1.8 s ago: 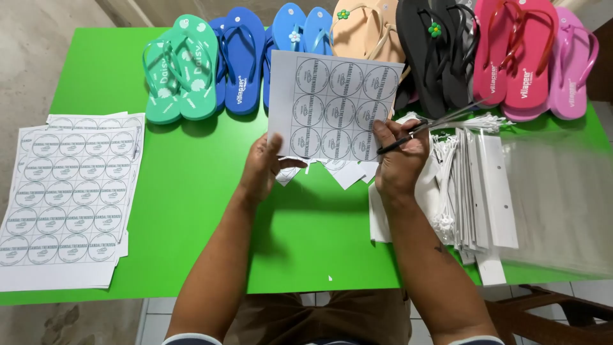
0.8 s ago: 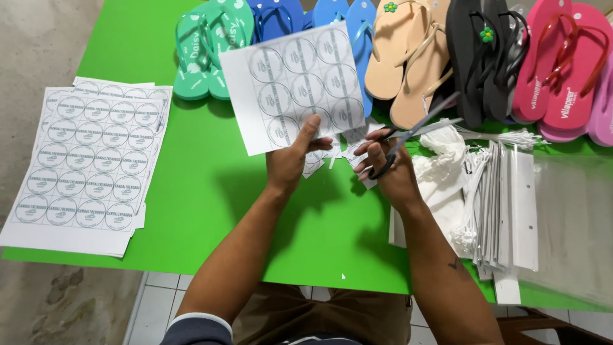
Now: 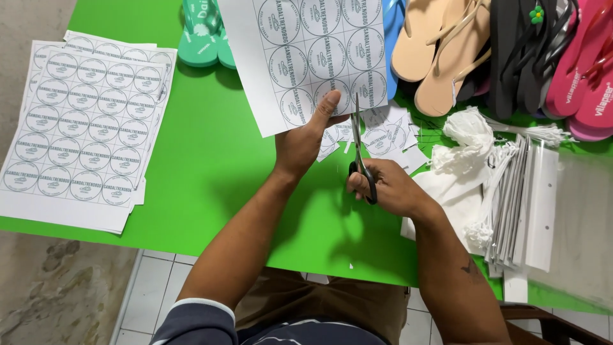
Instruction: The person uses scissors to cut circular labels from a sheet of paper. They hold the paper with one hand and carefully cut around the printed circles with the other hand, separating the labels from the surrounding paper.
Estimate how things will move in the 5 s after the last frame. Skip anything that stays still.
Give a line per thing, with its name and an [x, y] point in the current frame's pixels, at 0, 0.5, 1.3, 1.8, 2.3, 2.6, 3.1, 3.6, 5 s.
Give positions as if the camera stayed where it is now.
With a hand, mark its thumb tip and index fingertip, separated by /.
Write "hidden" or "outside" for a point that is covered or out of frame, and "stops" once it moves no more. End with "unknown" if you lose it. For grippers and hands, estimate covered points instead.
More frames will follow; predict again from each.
sheet of round printed labels: [306, 58] [314, 63] [313, 64] [314, 65] [312, 64] [309, 64] [307, 63] [310, 65] [322, 69]
left hand: [339, 90]/[331, 77] [343, 96]/[338, 82] [342, 100]/[329, 78] [344, 100]/[330, 75] [341, 99]/[328, 73] [339, 99]/[324, 73] [339, 96]/[324, 71] [343, 99]/[329, 75] [349, 105]/[334, 80]

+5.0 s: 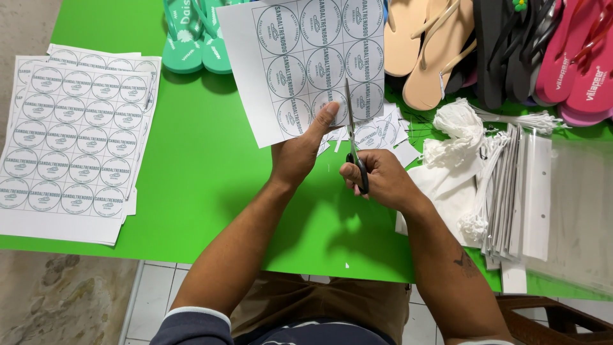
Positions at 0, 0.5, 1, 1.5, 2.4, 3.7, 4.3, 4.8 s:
black-handled scissors: [352, 144] [355, 144] [354, 142] [356, 142] [360, 140] [368, 134] [372, 131] [373, 130]
sheet of round printed labels: [305, 69] [308, 69] [312, 68] [314, 69] [319, 73] [331, 77] [339, 80] [339, 80]
left hand: [334, 105]/[318, 79] [338, 107]/[320, 80] [340, 107]/[320, 81] [343, 112]/[323, 84] [349, 114]/[330, 87] [359, 122]/[336, 95] stops
right hand: [339, 164]/[349, 184] [342, 163]/[352, 182] [342, 161]/[351, 180] [344, 161]/[352, 180] [345, 157]/[352, 178] [352, 154]/[355, 173] [358, 149]/[358, 171] [357, 149]/[357, 172]

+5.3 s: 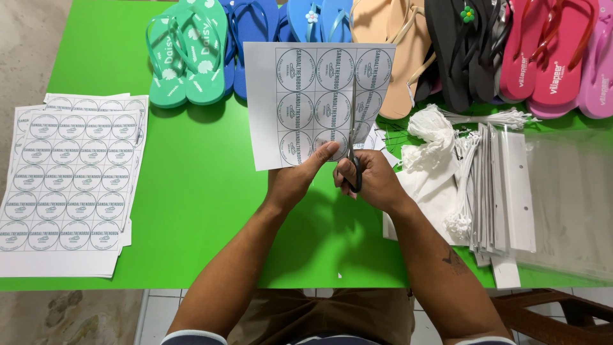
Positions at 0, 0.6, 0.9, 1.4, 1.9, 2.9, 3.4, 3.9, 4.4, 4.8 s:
black-handled scissors: [351, 140] [354, 138] [355, 138] [359, 134] [364, 132] [368, 129] [369, 127] [422, 116] [430, 119] [409, 121]
sheet of round printed labels: [314, 103] [319, 105] [318, 105] [322, 107] [324, 109] [327, 111] [326, 112] [280, 101] [228, 121] [225, 128]
left hand: [336, 147]/[316, 120] [341, 148]/[322, 121] [341, 146]/[321, 118] [347, 148]/[324, 118] [356, 150]/[337, 128] [356, 149]/[343, 131] [363, 150]/[346, 132] [323, 131]/[294, 112] [251, 110]/[264, 129] [305, 124]/[314, 145]
right hand: [337, 159]/[341, 181] [341, 157]/[344, 179] [339, 158]/[344, 179] [344, 154]/[346, 176] [347, 150]/[350, 171] [350, 147]/[356, 168] [349, 145]/[355, 167] [401, 118]/[379, 144] [382, 117]/[404, 117] [368, 131]/[397, 123]

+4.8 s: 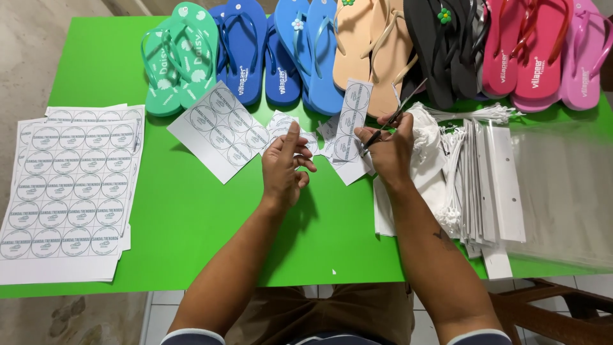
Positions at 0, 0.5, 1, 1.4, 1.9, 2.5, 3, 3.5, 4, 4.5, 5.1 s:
black-handled scissors: [395, 118] [392, 123] [385, 128] [399, 127] [406, 129] [409, 129] [360, 126] [311, 167] stops
narrow strip of round printed labels: [351, 121] [335, 130] [297, 121] [301, 130] [294, 133] [300, 133] [268, 119] [263, 115] [282, 125] stops
left hand: [293, 124]/[303, 144] [307, 127]/[308, 133] [288, 124]/[283, 134] [311, 132]/[312, 142] [311, 134]/[308, 137] [310, 134]/[307, 137] [277, 120]/[277, 123] [273, 130]/[264, 122] [292, 130]/[283, 120] [292, 127]/[283, 116] [293, 127]/[282, 115]
right hand: [357, 129]/[384, 120] [345, 135]/[373, 120] [339, 147]/[362, 125] [346, 141]/[372, 122] [349, 136]/[371, 121] [354, 133]/[381, 117] [348, 128]/[336, 147] [305, 191]/[317, 203] [306, 180]/[319, 197] stops

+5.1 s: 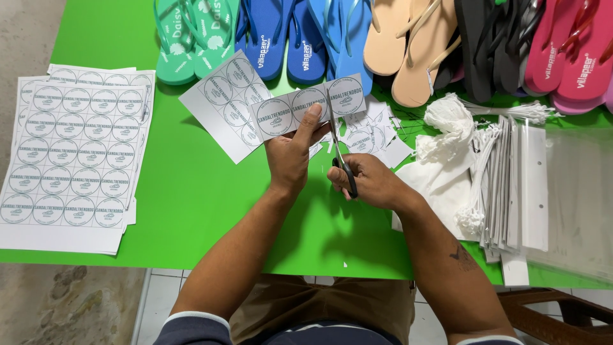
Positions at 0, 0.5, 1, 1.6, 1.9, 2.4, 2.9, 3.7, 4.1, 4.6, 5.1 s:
black-handled scissors: [338, 151] [337, 149] [336, 148] [336, 148] [335, 148] [336, 148] [337, 147] [430, 113] [415, 112] [437, 108] [364, 124]
narrow strip of round printed labels: [308, 107] [306, 105] [305, 105] [304, 105] [305, 105] [307, 107] [308, 110] [293, 111] [325, 127] [349, 106] [303, 78]
left hand: [320, 108]/[308, 94] [318, 109]/[307, 95] [318, 108]/[309, 96] [316, 107]/[308, 97] [317, 109]/[308, 97] [321, 105]/[311, 95] [322, 109]/[311, 100] [320, 109]/[312, 114] [356, 122]/[347, 123] [336, 113]/[331, 120] [290, 90]/[289, 98]
right hand: [326, 166]/[337, 186] [324, 168]/[338, 188] [324, 168]/[339, 188] [324, 168]/[339, 187] [323, 167]/[339, 187] [324, 167]/[338, 187] [323, 164]/[340, 187] [400, 106]/[386, 121] [358, 131]/[379, 124] [378, 119]/[402, 112] [357, 134]/[343, 157]

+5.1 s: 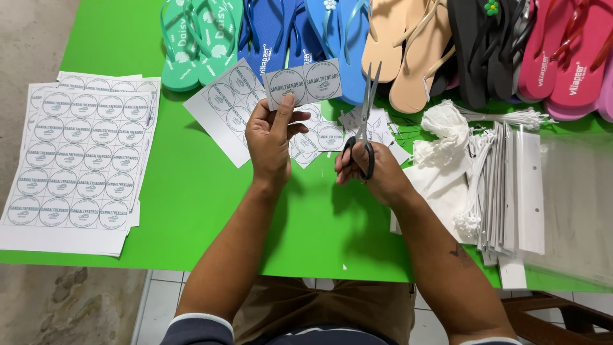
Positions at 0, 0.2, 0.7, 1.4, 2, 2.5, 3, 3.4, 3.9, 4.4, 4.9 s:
black-handled scissors: [363, 129] [354, 137] [334, 158] [337, 153] [337, 152] [337, 151] [337, 150] [336, 149] [336, 148] [331, 156] [331, 154]
narrow strip of round printed labels: [304, 84] [302, 82] [312, 97] [326, 101] [327, 101] [326, 102] [325, 101] [323, 101] [323, 102] [312, 109] [315, 110]
left hand: [291, 96]/[290, 104] [289, 98]/[289, 104] [308, 107]/[307, 114] [316, 111]/[314, 119] [315, 111]/[313, 120] [315, 112]/[313, 119] [313, 112]/[312, 117] [312, 111]/[311, 116] [312, 109]/[311, 115] [305, 103]/[304, 110] [307, 104]/[305, 110]
right hand: [356, 138]/[343, 161] [353, 146]/[331, 171] [326, 176]/[329, 192] [328, 168]/[333, 189] [328, 166]/[333, 189] [328, 167]/[332, 189] [327, 167]/[334, 189] [325, 167]/[334, 189] [322, 166]/[334, 191] [316, 175]/[333, 195] [317, 173]/[333, 193]

